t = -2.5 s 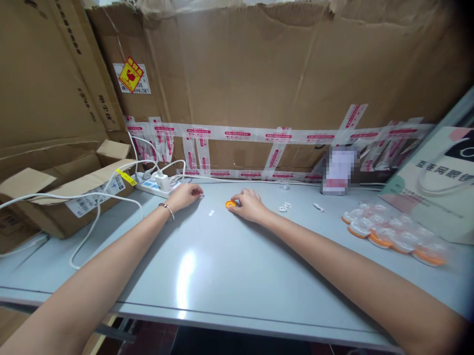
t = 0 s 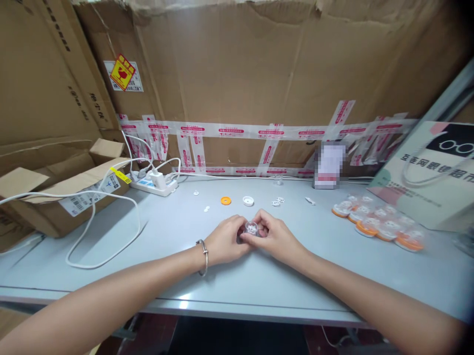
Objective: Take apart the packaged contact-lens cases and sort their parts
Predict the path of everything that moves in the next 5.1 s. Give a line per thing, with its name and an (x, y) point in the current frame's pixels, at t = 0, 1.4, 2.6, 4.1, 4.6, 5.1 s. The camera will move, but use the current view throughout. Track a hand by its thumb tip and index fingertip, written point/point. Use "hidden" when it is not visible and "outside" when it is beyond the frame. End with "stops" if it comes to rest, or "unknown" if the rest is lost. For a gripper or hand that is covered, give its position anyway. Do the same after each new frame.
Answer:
orange lens-case base: (252, 231) (252, 234) (256, 247) (255, 256) stops
clear plastic cover: (252, 227) (251, 230) (253, 229) (297, 202) stops
left hand: (254, 244)/(247, 238) (255, 249)/(251, 236) (260, 260)/(251, 242) (211, 339)/(204, 189) unknown
right hand: (245, 236)/(256, 231) (246, 243)/(254, 226) (249, 245)/(258, 237) (382, 154)/(349, 152) unknown

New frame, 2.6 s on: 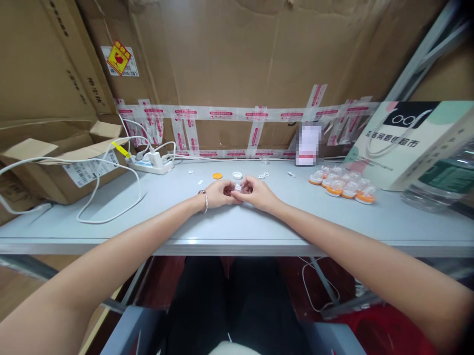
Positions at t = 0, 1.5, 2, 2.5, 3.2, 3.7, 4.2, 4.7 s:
clear plastic cover: (238, 185) (274, 163) (274, 163) (274, 163) (274, 163) hidden hidden hidden
white lens-holder stem: hidden (237, 186) (237, 186) (237, 186) (236, 187) (235, 180) (236, 176) (237, 181)
left hand: (243, 204)/(236, 194) (197, 186)/(191, 107) unknown
right hand: (233, 194)/(241, 189) (331, 114)/(314, 119) unknown

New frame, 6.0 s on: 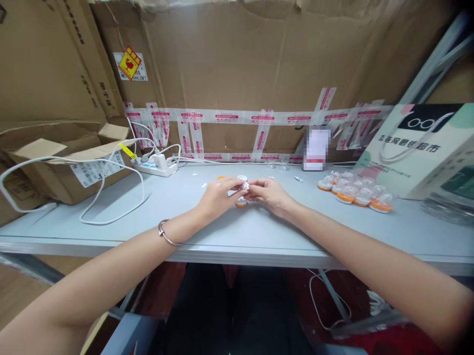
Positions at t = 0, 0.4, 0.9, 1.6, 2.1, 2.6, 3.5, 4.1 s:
left hand: (245, 191)/(248, 186) (245, 190)/(248, 184) (243, 191)/(243, 185) (244, 198)/(246, 189) (238, 191)/(239, 184) (241, 195)/(242, 194) (243, 194)/(245, 190) (238, 188)/(240, 183)
right hand: (242, 187)/(244, 188) (245, 187)/(249, 186) (265, 178)/(264, 179) (248, 191)/(247, 194) (238, 186)/(240, 185) (237, 189)/(238, 191) (244, 185)/(248, 190) (274, 177)/(275, 180)

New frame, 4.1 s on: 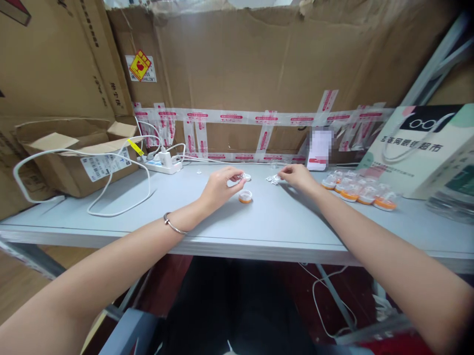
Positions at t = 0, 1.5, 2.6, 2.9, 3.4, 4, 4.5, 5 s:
white plastic ring: (246, 195) (246, 195) (256, 174) (251, 180) stops
white lens-holder stem: (244, 177) (308, 168) (305, 178) stops
left hand: (245, 181)/(246, 176) (243, 181)/(246, 187) (249, 205)/(244, 197) (249, 204)/(244, 196) (248, 203)/(243, 196) (242, 197)/(244, 198) (244, 200)/(242, 198) (241, 200)/(240, 201)
right hand: (279, 174)/(279, 177) (307, 171)/(304, 171) (254, 176)/(255, 175) (248, 185)/(249, 182) (248, 193)/(246, 189) (246, 203)/(240, 199) (243, 205)/(244, 199) (244, 205)/(244, 200)

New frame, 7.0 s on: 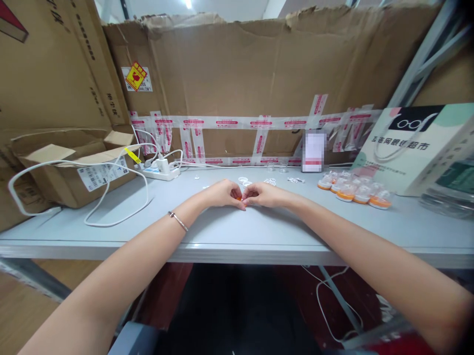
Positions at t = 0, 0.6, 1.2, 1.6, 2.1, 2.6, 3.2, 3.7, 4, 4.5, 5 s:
left hand: (247, 210)/(241, 201) (244, 205)/(242, 193) (215, 177)/(213, 178) (203, 191)/(202, 192) (223, 184)/(221, 184) (242, 198)/(243, 199) stops
right hand: (243, 205)/(244, 203) (241, 195)/(246, 194) (243, 180)/(244, 184) (244, 209)/(242, 197) (242, 205)/(241, 199) (242, 204)/(242, 199) (242, 205)/(243, 199) (242, 205)/(247, 199) (241, 205)/(247, 198) (241, 204)/(246, 198) (241, 204)/(243, 198)

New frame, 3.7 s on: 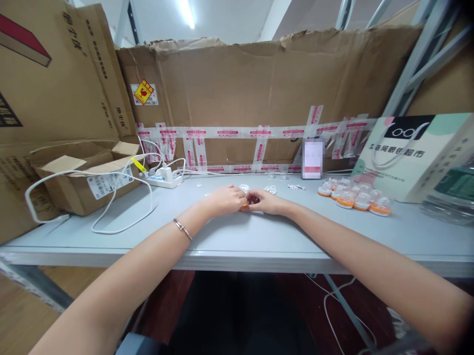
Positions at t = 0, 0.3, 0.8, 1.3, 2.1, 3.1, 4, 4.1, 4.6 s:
orange lens-case base: (244, 207) (245, 208) (244, 207) (244, 205) (243, 205) (241, 188) (230, 194) stops
clear and orange lens case: (325, 189) (325, 189) (325, 189) (325, 189) (325, 189) (325, 189) (325, 189) (325, 189) (302, 193)
left hand: (243, 205)/(239, 206) (243, 204)/(239, 207) (243, 205)/(240, 205) (242, 203)/(242, 205) (188, 195)/(190, 197) (200, 174)/(203, 173) (196, 187)/(200, 182) stops
right hand: (242, 212)/(247, 206) (242, 213)/(247, 206) (241, 212)/(246, 206) (242, 211)/(243, 206) (243, 211)/(240, 204) (239, 192)/(239, 188) (283, 167)/(286, 166) (311, 171)/(314, 171) (301, 192)/(299, 186)

